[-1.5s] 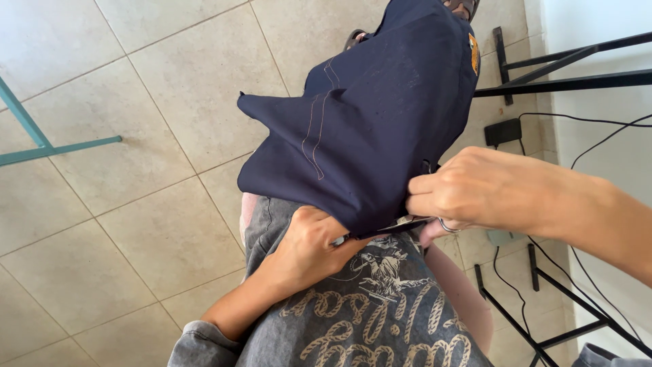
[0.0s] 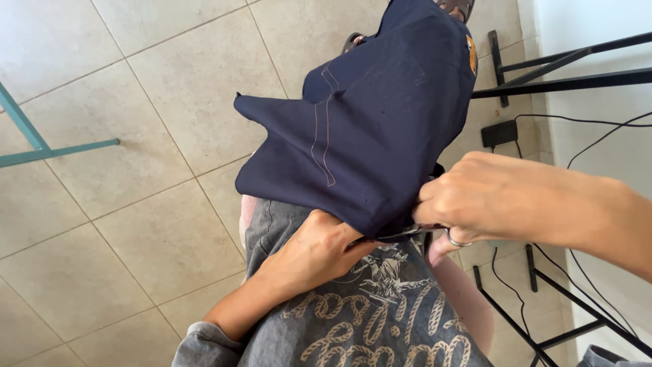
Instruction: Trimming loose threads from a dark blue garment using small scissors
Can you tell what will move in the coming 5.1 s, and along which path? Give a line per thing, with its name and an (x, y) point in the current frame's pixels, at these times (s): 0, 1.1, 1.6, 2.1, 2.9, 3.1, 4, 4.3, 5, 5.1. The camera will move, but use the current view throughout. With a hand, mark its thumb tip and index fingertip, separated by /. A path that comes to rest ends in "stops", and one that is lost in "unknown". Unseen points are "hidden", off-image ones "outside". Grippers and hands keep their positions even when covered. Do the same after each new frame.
dark blue garment with orange patch: (375, 122) (372, 123) (373, 123) (381, 115) (429, 113) (411, 118) (407, 124) (402, 126) (393, 130) (397, 129)
dark blue fabric strip: hidden hidden hidden hidden (381, 216) (340, 177) (350, 159) (345, 162) (328, 169) (333, 167)
small metal scissors: (416, 231) (423, 237) (395, 231) (415, 196) (409, 221) (388, 233) (444, 231) (441, 223) (428, 239) (429, 241)
left hand: (380, 241)/(372, 236) (366, 239)/(364, 231) (369, 241)/(356, 237) (347, 230)/(361, 201) (362, 170)/(401, 164) (430, 215)/(404, 205) (416, 206)/(421, 203) (412, 216)/(418, 210) (408, 203)/(391, 215) (413, 205)/(396, 215)
right hand: (435, 263)/(461, 227) (440, 280)/(456, 238) (402, 273)/(406, 231) (405, 235)/(406, 208) (394, 258)/(387, 257) (373, 262)/(369, 263) (438, 257)/(434, 241) (436, 247)/(438, 237) (420, 263)/(438, 251) (421, 267)/(443, 252)

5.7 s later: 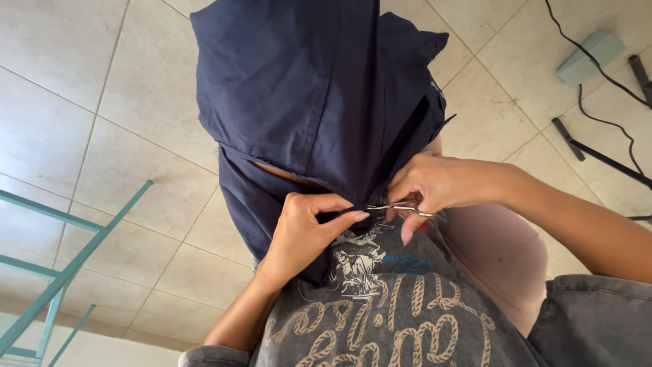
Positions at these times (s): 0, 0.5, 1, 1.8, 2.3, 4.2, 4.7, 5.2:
dark blue garment with orange patch: (311, 112) (311, 112) (315, 116) (316, 107) (314, 108) outside stops
dark blue fabric strip: (255, 204) (257, 207) (255, 208) (256, 210) (254, 214) hidden (272, 185) (305, 115)
small metal scissors: (397, 207) (393, 207) (392, 204) (380, 204) (379, 203) outside outside (513, 54)
right hand: (398, 249)/(412, 221) (399, 245)/(389, 231) (393, 237)/(402, 224) (384, 239)/(386, 220) (378, 235)/(401, 208) unknown

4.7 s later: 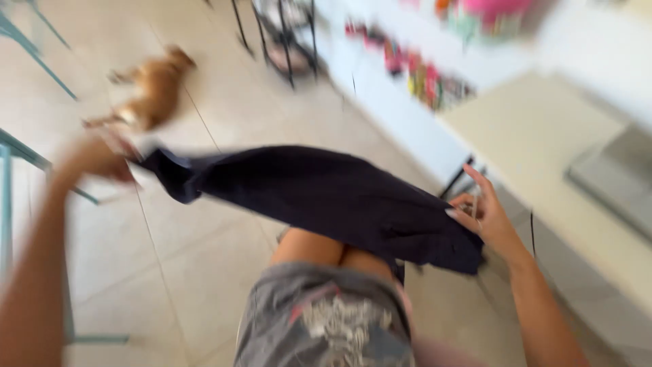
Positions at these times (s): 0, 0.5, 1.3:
dark blue fabric strip: (316, 196) (327, 222) (309, 171)
small metal scissors: (473, 207) (435, 226) (480, 207)
left hand: (135, 161)/(133, 151) (270, 195)/(272, 198) (205, 127)/(201, 130)
right hand: (453, 211)/(467, 167) (419, 223)/(426, 217) (459, 204)/(477, 199)

